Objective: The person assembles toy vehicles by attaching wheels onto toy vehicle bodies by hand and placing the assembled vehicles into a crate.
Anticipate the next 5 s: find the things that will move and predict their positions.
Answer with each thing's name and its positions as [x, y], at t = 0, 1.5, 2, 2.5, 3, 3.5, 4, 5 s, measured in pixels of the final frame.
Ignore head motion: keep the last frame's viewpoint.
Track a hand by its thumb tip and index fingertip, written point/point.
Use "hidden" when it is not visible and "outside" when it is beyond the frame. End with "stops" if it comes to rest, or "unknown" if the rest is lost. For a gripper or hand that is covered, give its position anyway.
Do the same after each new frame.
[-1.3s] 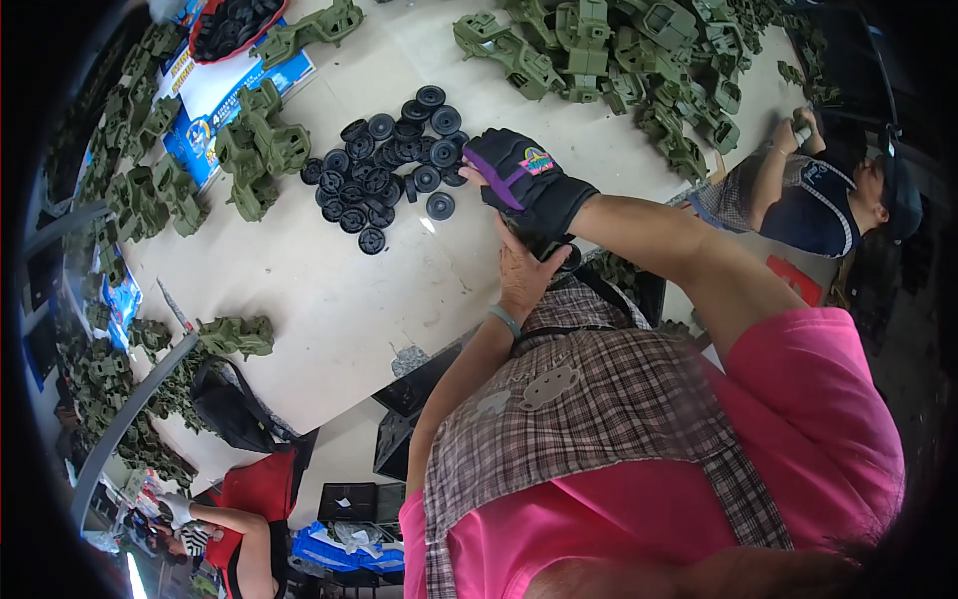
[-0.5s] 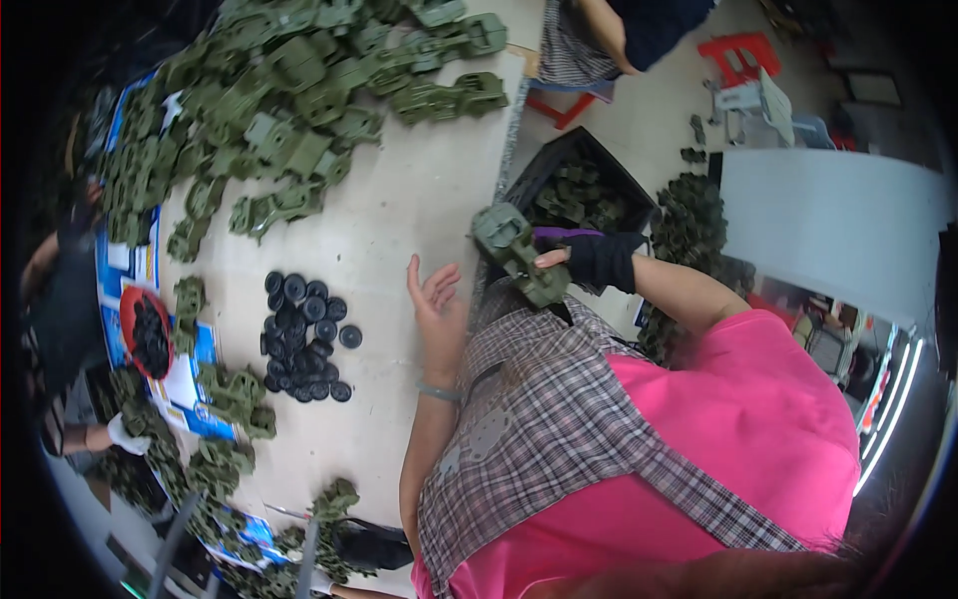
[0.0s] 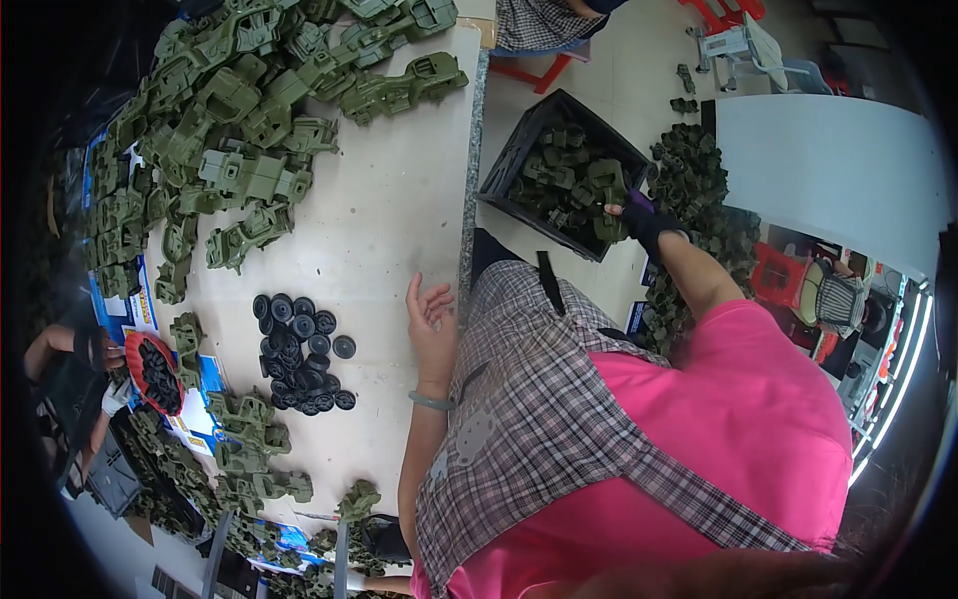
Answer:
green toy vehicle: hidden [360, 295] [380, 290] [380, 280] [383, 281] [396, 278] [402, 272] [389, 303]
black toy wheel: hidden hidden hidden [318, 270] [359, 276] hidden hidden [348, 292]
black toy wheel: [302, 325] [302, 325] [302, 325] [302, 325] [302, 325] [302, 325] [302, 325] [295, 281]
left hand: [446, 310]/[418, 272] [378, 299]/[358, 300] [408, 285]/[349, 306] [420, 288]/[350, 299] [421, 283]/[352, 296] [424, 270]/[362, 288] [429, 266]/[383, 278] [402, 330]/[341, 325]
right hand: [603, 210]/[603, 205] [405, 304]/[365, 285] [294, 298]/[269, 309] [342, 262]/[307, 266] [382, 268]/[343, 273] [326, 301]/[300, 317] [333, 319]/[323, 315] [311, 285]/[279, 282]

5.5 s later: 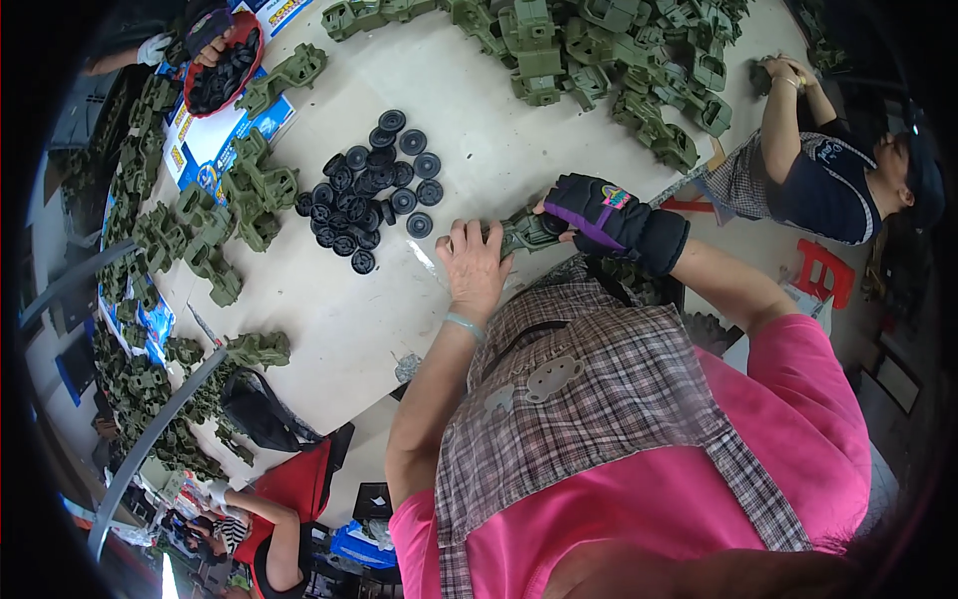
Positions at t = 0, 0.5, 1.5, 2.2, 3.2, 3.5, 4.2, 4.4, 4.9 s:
green toy vehicle: [521, 234] [515, 235] [510, 242] [518, 242] [497, 220] [499, 225] [508, 241] [504, 233] [494, 255]
black toy wheel: [500, 183] [537, 220] hidden hidden hidden hidden hidden hidden hidden
black toy wheel: [427, 165] [427, 165] [427, 165] [507, 160] [503, 209] hidden hidden hidden [467, 246]
left hand: [508, 261]/[496, 222] [514, 258]/[499, 218] [513, 250]/[508, 222] [505, 262]/[498, 242] [521, 251]/[479, 225] [525, 251]/[481, 227] [532, 254]/[488, 226] [528, 248]/[487, 223] [503, 252]/[505, 249]
right hand: [563, 238]/[543, 208] [552, 235]/[524, 207] [515, 236]/[502, 219] [526, 183]/[506, 152] [519, 220]/[494, 189] [487, 194]/[458, 168] [467, 189]/[469, 175] [456, 178]/[464, 169] [444, 196]/[438, 181]

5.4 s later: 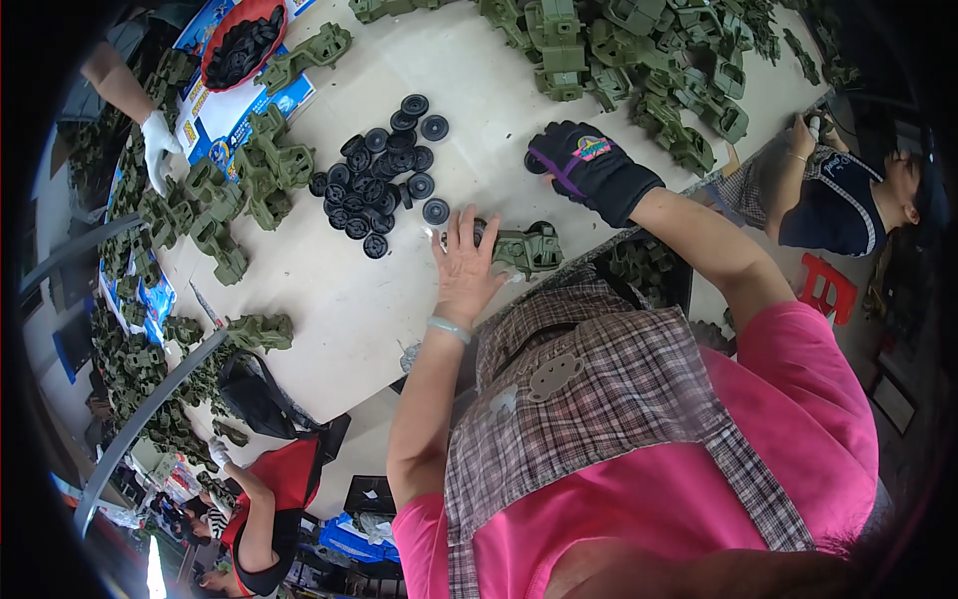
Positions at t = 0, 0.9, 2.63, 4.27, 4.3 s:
green toy vehicle: [512, 246] [527, 249] [591, 281] hidden hidden
black toy wheel: [474, 231] [487, 246] hidden hidden hidden
black toy wheel: [536, 162] [555, 234] hidden hidden hidden
left hand: [498, 265]/[493, 215] [515, 271]/[500, 235] [567, 283]/[595, 230] [538, 261]/[534, 226] [545, 255]/[539, 219]
right hand: [553, 174]/[546, 157] [570, 247]/[551, 215] [599, 318]/[611, 282] [694, 37]/[704, 2] [686, 46]/[700, 6]

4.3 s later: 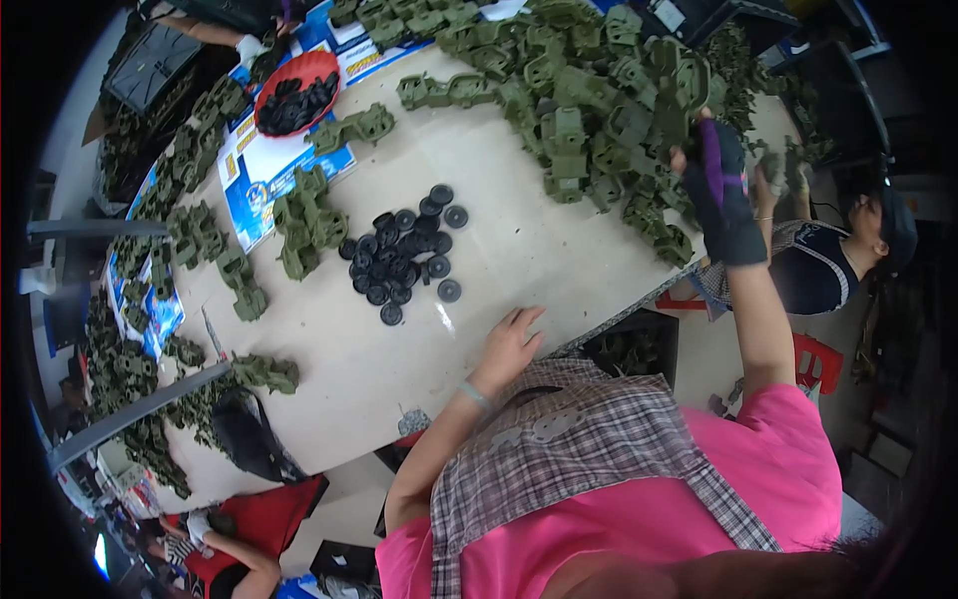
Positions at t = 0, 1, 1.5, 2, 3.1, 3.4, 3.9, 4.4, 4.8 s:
green toy vehicle: [681, 99] [524, 310] [522, 305] [528, 313] [527, 314] [525, 311] [532, 304] [524, 294] [521, 294]
black toy wheel: [455, 217] [520, 241] [565, 290] [555, 299] hidden hidden [552, 324] [559, 324] [552, 330]
black toy wheel: hidden [439, 155] [439, 155] [439, 155] [439, 155] [439, 155] [439, 155] [479, 182] [536, 256]
left hand: [541, 337]/[537, 305] [523, 326]/[509, 298] [508, 320]/[508, 278] [507, 323]/[511, 294] [513, 310]/[514, 304] [511, 310]/[511, 300] [512, 310]/[536, 270] [552, 309]/[491, 285] [542, 313]/[487, 281]
right hand: [667, 153]/[681, 115] [523, 254]/[518, 231] [565, 301]/[561, 279] [563, 313]/[546, 288] [529, 311]/[528, 282] [528, 306]/[518, 283] [490, 204]/[474, 169] [484, 191]/[482, 188] [535, 256]/[529, 253]

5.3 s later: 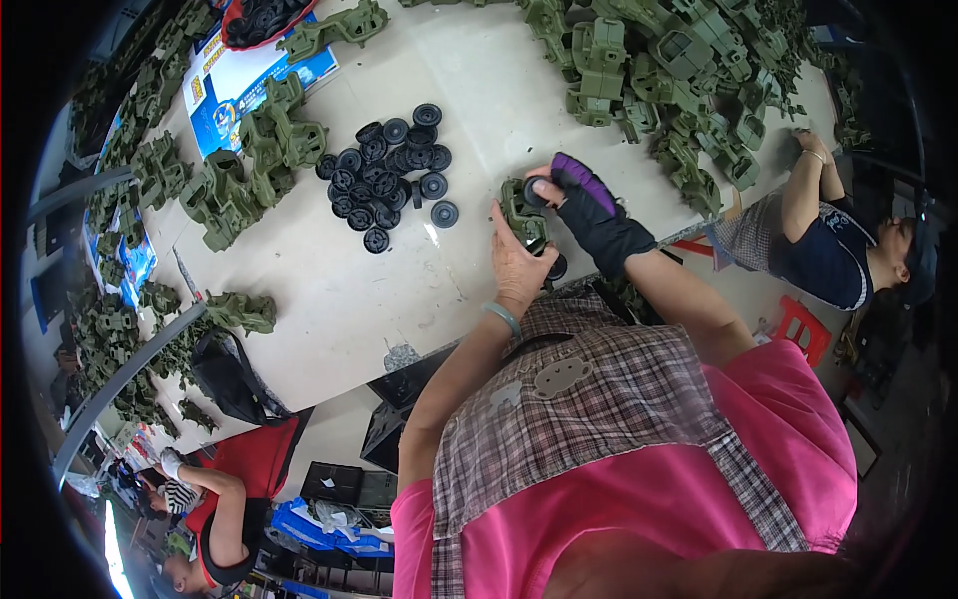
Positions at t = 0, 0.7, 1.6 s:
right hand: [537, 186]/[528, 179] [540, 184]/[533, 166] [498, 163]/[507, 163]

